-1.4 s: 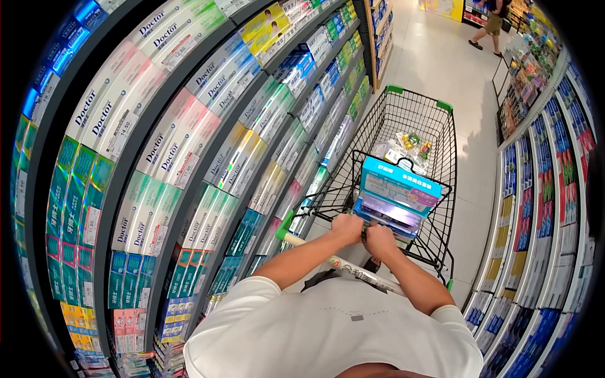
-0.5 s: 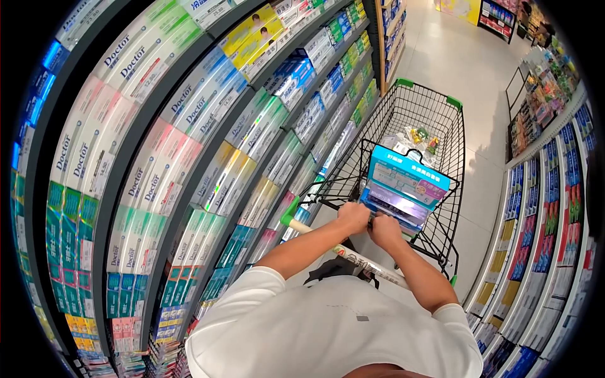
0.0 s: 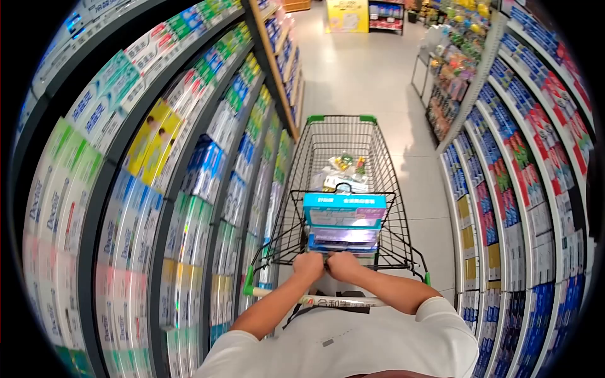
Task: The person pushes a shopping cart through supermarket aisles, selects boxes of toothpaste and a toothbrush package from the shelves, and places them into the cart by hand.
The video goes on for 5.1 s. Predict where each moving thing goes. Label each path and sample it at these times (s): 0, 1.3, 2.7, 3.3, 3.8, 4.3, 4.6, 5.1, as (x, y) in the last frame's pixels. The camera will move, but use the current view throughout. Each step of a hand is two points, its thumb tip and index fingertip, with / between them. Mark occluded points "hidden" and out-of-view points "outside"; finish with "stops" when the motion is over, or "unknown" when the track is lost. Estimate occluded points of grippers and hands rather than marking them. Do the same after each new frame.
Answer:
black wire shopping cart with green corners: (342, 200) (343, 191) (335, 193) (337, 185) (347, 179) (353, 164) (358, 157) (363, 150)
left hand: (319, 269)/(315, 266) (324, 247)/(322, 242) (328, 248)/(322, 241) (325, 248)/(322, 242) (330, 246)/(325, 241) (335, 225)/(332, 223) (337, 216)/(334, 214) (337, 207)/(336, 203)
right hand: (330, 267)/(335, 267) (340, 240)/(350, 237) (388, 190)/(391, 192) (338, 248)/(346, 236) (341, 248)/(347, 246) (353, 225)/(354, 226) (356, 215)/(356, 216) (356, 204)/(357, 207)

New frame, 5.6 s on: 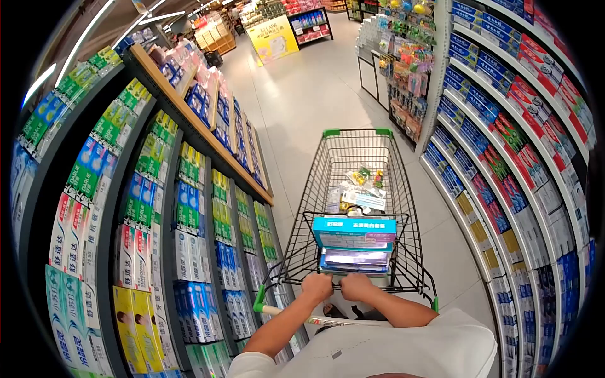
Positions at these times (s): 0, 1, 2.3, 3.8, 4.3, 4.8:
black wire shopping cart with green corners: (354, 213) (386, 170) (410, 156) (448, 172) (462, 176) (468, 182)
left hand: (327, 284)/(326, 281) (337, 209)/(338, 206) (350, 149)/(352, 148) (407, 147)/(409, 150) (427, 144)/(427, 147) (436, 148)/(438, 151)
right hand: (346, 290)/(346, 289) (349, 219)/(349, 221) (347, 160)/(348, 162) (401, 153)/(401, 156) (421, 151)/(420, 154) (429, 152)/(428, 156)

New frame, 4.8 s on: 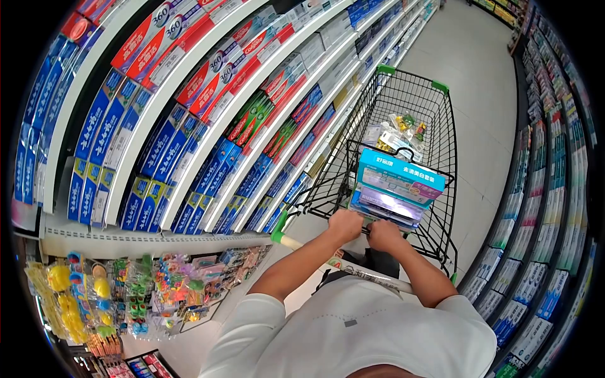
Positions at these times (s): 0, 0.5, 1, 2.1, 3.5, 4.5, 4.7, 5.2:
black wire shopping cart with green corners: (393, 165) (399, 148) (412, 129) (418, 106) (433, 69) (440, 59) stops
turquoise toothpaste set box: (400, 177) (400, 177) (400, 177) (400, 177) (400, 177) (400, 177) (400, 177) (450, 45)
left hand: (354, 227)/(355, 222) (364, 203)/(363, 203) (379, 176)/(379, 172) (392, 129)/(390, 129) (425, 78)/(425, 78) (434, 74)/(431, 71) (439, 66)/(432, 66) (428, 45)/(427, 37)
right hand: (371, 236)/(373, 235) (380, 215)/(381, 214) (397, 181)/(397, 183) (408, 137)/(408, 139) (438, 80)/(438, 82) (448, 61)/(454, 64) (466, 53)/(469, 62) (463, 49)/(467, 52)

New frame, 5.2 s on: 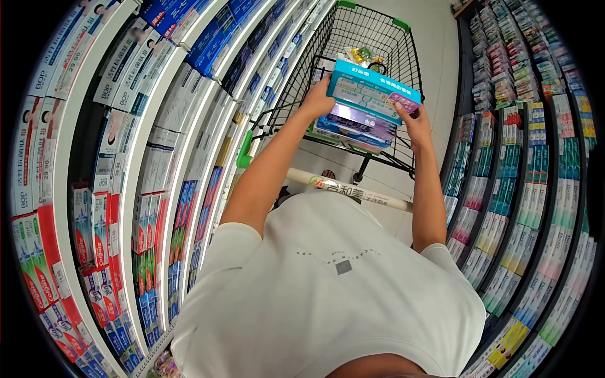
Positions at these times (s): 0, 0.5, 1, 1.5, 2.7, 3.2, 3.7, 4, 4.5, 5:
turquoise toothpaste set box: (373, 92) (400, 76) (403, 70) (392, 82) (366, 96) (372, 99) (358, 98) (349, 95) (341, 87) (347, 87)
left hand: (329, 100)/(332, 74) (345, 84)/(356, 55) (345, 78)/(361, 47) (335, 93)/(347, 62) (340, 110)/(339, 78) (346, 121)/(346, 85) (358, 121)/(359, 86) (344, 115)/(360, 81) (337, 99)/(355, 69) (336, 100)/(350, 71)
right hand: (397, 105)/(405, 100) (428, 99)/(434, 96) (433, 96)/(437, 94) (414, 105)/(420, 104) (402, 115)/(409, 107) (403, 120)/(412, 111) (409, 124)/(415, 115) (410, 121)/(415, 113) (415, 107)/(415, 102) (413, 106)/(414, 101)

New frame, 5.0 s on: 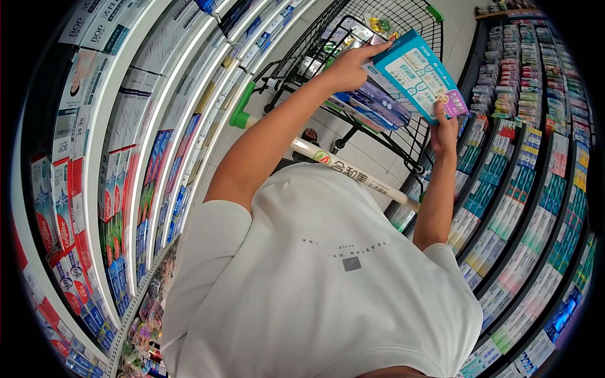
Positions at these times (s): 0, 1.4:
turquoise toothpaste set box: (420, 77) (396, 92)
left hand: (364, 70)/(390, 45) (339, 70)/(356, 55)
right hand: (439, 102)/(439, 95) (408, 123)/(414, 117)

